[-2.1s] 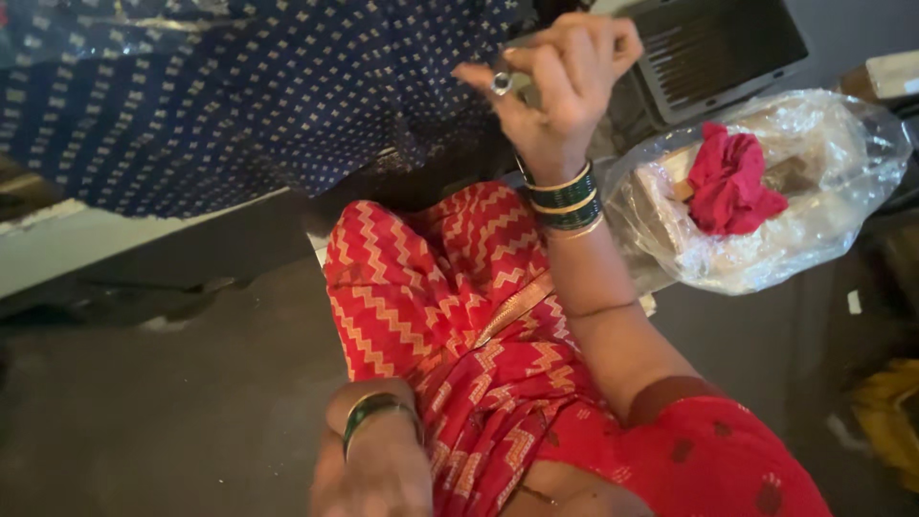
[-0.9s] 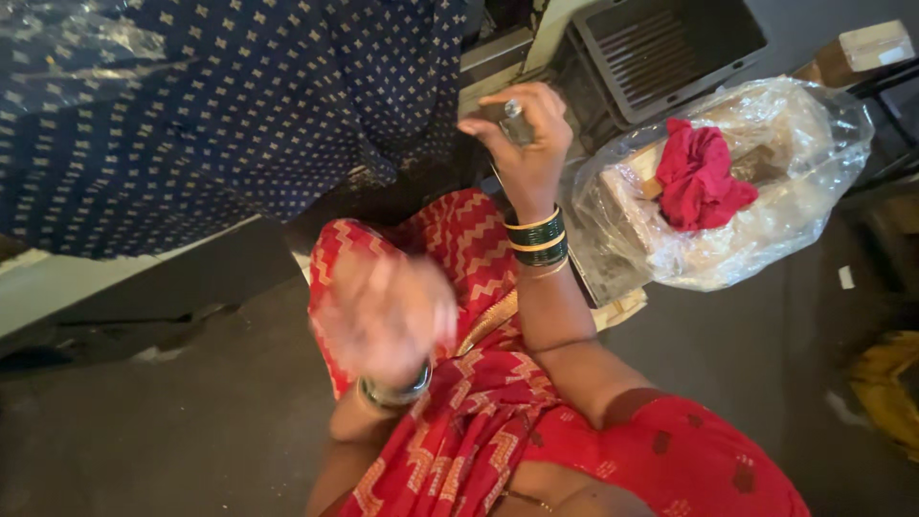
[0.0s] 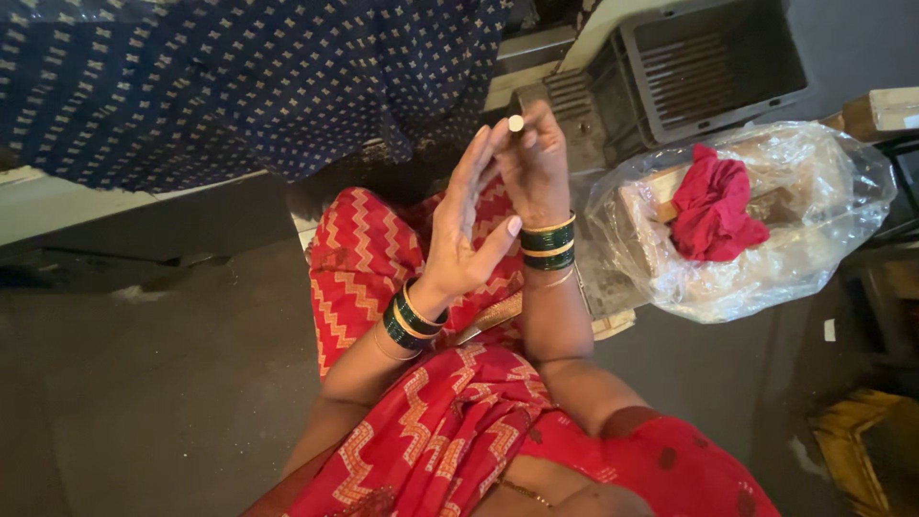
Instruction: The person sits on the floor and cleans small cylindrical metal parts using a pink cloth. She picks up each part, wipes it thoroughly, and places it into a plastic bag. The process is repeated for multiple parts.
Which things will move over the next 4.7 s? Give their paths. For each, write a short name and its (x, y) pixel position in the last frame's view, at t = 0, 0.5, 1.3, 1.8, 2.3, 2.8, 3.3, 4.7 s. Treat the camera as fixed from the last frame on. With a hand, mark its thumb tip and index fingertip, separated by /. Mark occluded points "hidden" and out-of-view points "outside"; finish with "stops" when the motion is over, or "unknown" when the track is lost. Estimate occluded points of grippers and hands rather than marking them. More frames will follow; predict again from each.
small cylindrical metal part: (515, 126) (520, 129) (539, 177) (528, 173) (530, 175) (574, 169) (573, 142) (576, 128)
left hand: (516, 219)/(482, 130) (502, 198)/(468, 128) (523, 250)/(506, 165) (519, 245)/(495, 154) (520, 248)/(501, 160) (502, 230)/(459, 148) (502, 222)/(475, 147) (496, 197)/(492, 162)
right hand: (530, 133)/(527, 123) (521, 123)/(521, 123) (531, 178)/(544, 160) (521, 170)/(537, 157) (522, 174)/(536, 157) (559, 165)/(561, 149) (570, 141)/(573, 129) (560, 130)/(578, 112)

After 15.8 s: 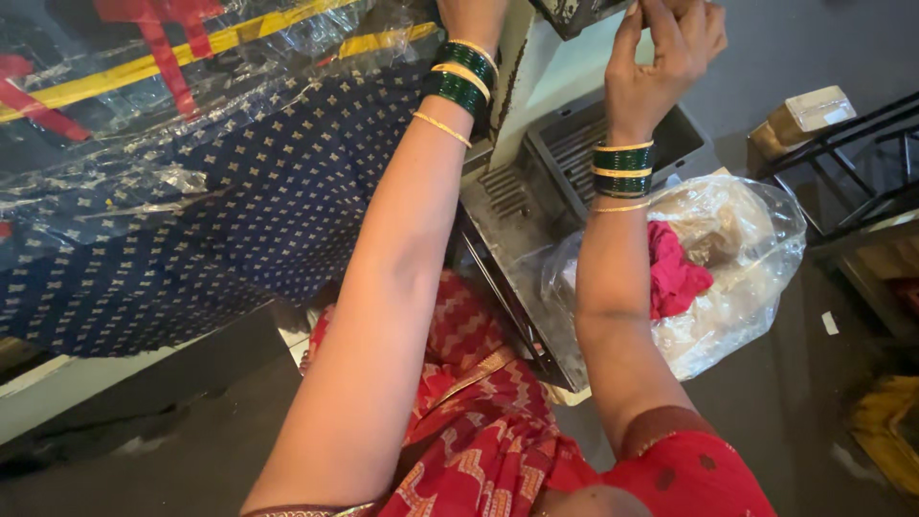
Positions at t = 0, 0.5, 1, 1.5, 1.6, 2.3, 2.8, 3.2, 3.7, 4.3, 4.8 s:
pink cloth: (672, 271) (672, 271) (672, 271) (663, 243) (640, 229) (384, 314) (403, 324) (415, 327) (413, 342) (407, 364) (414, 378)
right hand: (631, 8)/outside (635, 12)/(643, 3) (637, 185)/(673, 161) (656, 222)/(675, 221) (645, 209)/(674, 197) (389, 339)/(375, 318) (403, 345)/(411, 343) (409, 355)/(425, 348) (403, 372)/(413, 358) (474, 320)/(459, 321) (410, 329)/(404, 307)

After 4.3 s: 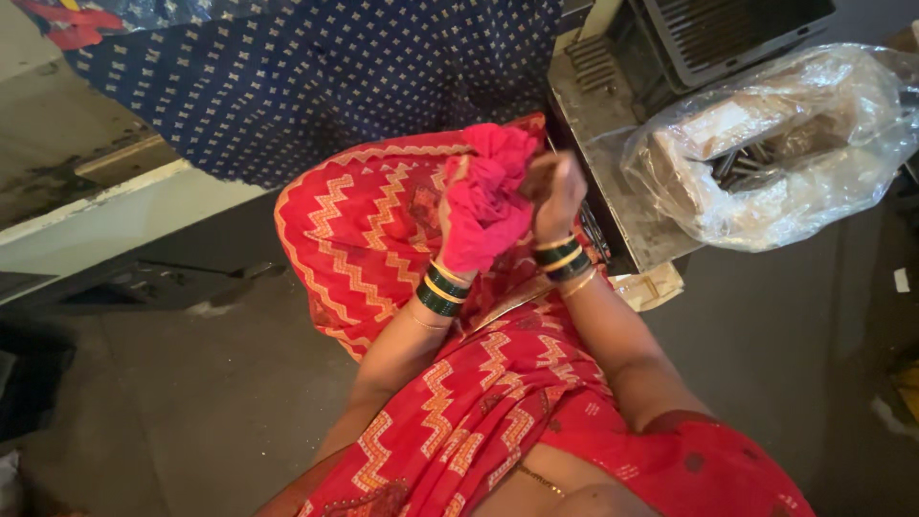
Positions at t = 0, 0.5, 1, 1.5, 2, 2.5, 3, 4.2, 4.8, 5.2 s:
pink cloth: (487, 194) (498, 197) (543, 139) (550, 160) (543, 179) (535, 139) (506, 147) (531, 128) (515, 158) (515, 157)
left hand: (483, 178)/(492, 160) (487, 161)/(513, 158) (525, 96)/(567, 101) (521, 120)/(558, 116) (521, 141)/(550, 136) (498, 111)/(517, 110) (492, 134)/(519, 113) (524, 124)/(535, 101) (521, 131)/(523, 122) (516, 131)/(515, 124)
right hand: (556, 161)/(538, 165) (482, 183)/(478, 160) (530, 197)/(522, 164) (495, 162)/(496, 134) (497, 170)/(499, 143) (581, 102)/(575, 55) (514, 146)/(525, 98) (534, 122)/(534, 119) (523, 121)/(513, 117) (522, 123)/(521, 112)

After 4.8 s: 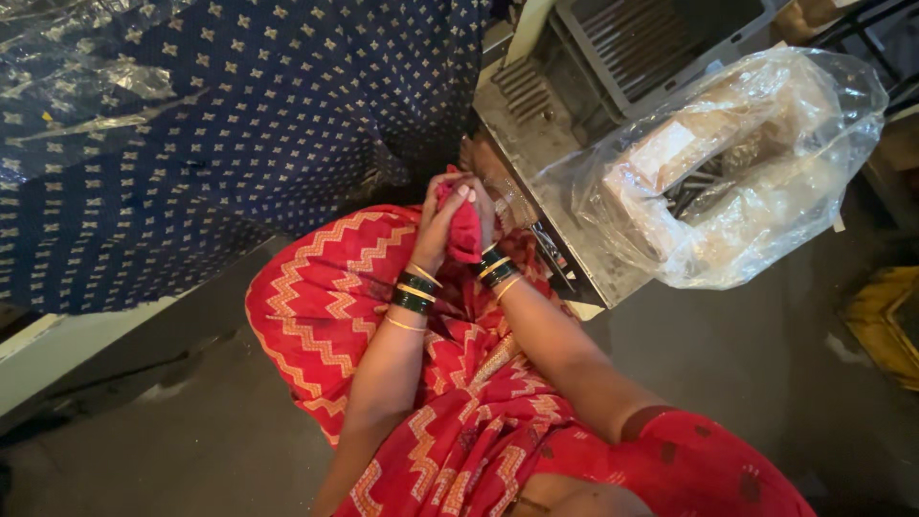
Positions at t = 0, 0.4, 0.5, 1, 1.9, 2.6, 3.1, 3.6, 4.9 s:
pink cloth: (461, 221) (461, 218) (461, 219) (407, 215) (493, 174) (428, 224) (454, 213) (453, 185) (582, 283)
left hand: (462, 188)/(462, 175) (456, 187)/(454, 177) (456, 188)/(455, 179) (398, 186)/(433, 172) (438, 202)/(487, 190) (410, 242)/(416, 201) (442, 220)/(436, 200) (432, 210)/(435, 205) (579, 332)/(585, 258)
right hand: (461, 178)/(450, 174) (461, 180)/(458, 165) (459, 182)/(458, 167) (402, 262)/(398, 218) (495, 184)/(508, 157) (439, 242)/(448, 232) (492, 193)/(504, 180) (394, 268)/(396, 214) (670, 203)/(654, 134)

